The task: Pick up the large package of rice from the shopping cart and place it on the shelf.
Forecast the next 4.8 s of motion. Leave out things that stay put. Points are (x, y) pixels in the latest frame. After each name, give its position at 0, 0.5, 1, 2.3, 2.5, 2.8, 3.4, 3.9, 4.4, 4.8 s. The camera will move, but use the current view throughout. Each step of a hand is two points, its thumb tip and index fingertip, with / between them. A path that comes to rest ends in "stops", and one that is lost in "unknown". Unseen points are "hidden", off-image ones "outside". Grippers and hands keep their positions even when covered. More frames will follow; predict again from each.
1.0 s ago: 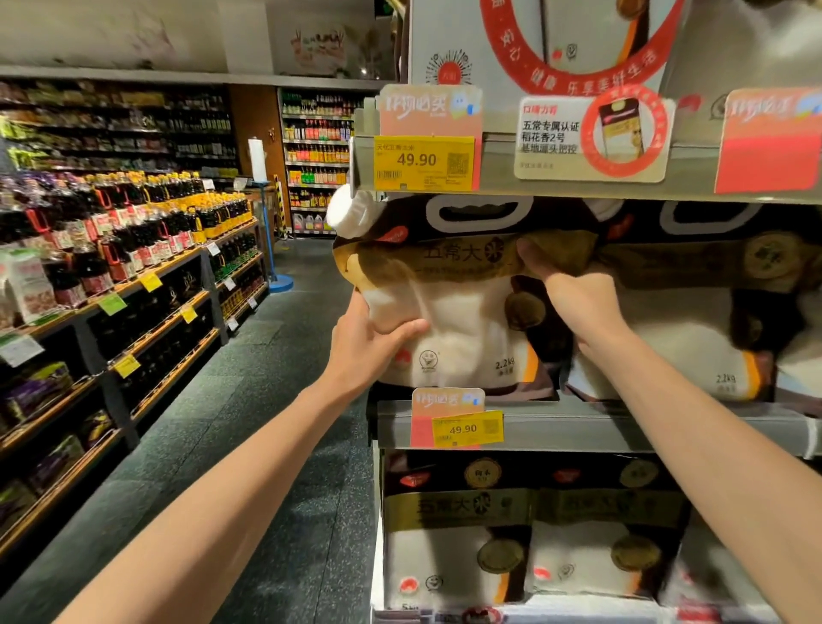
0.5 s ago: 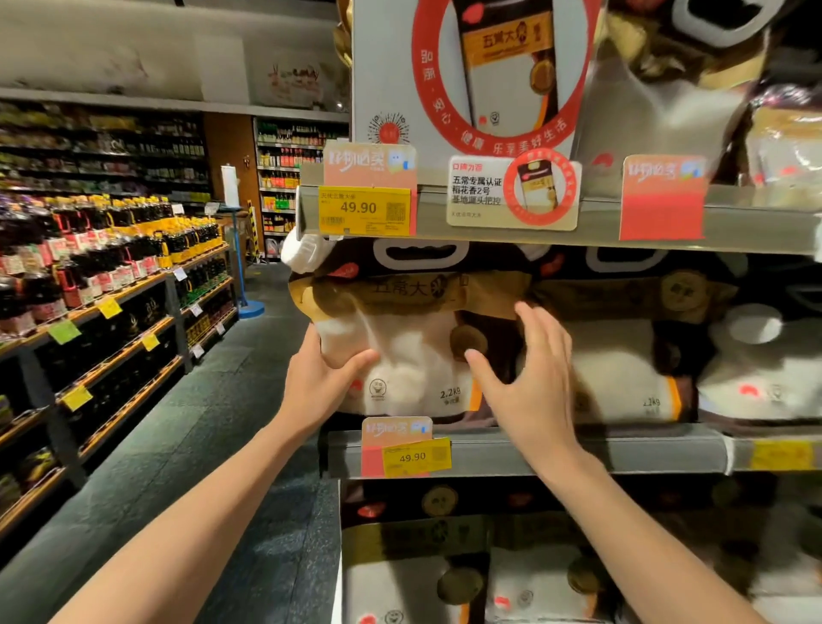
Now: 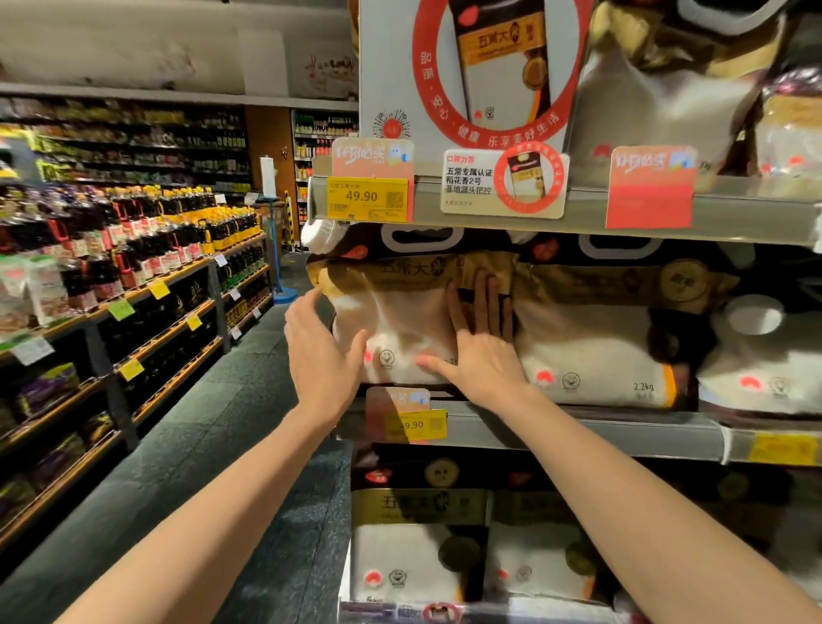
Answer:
left hand: (367, 330)/(323, 293) (419, 330)/(400, 298) (473, 375)/(477, 360) outside outside outside outside outside outside outside
right hand: (419, 355)/(460, 339) (438, 350)/(462, 308) (547, 393)/(543, 382) outside outside unknown

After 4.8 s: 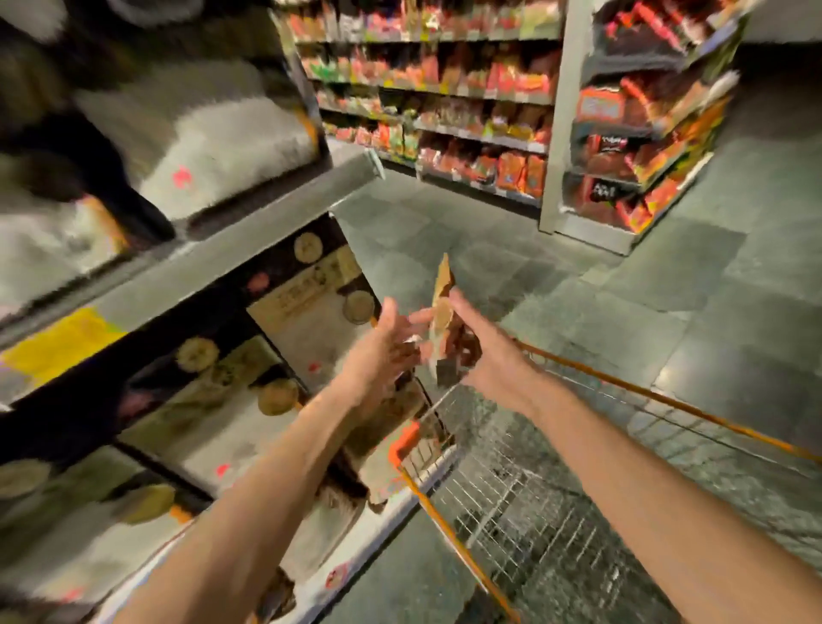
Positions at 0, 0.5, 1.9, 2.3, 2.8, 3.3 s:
small brown and white rice packet: (446, 322) (223, 176) outside outside outside outside
left hand: (394, 303)/(435, 319) (201, 189)/(216, 197) outside outside outside outside
right hand: (443, 294)/(415, 321) (246, 156)/(235, 175) outside outside outside outside

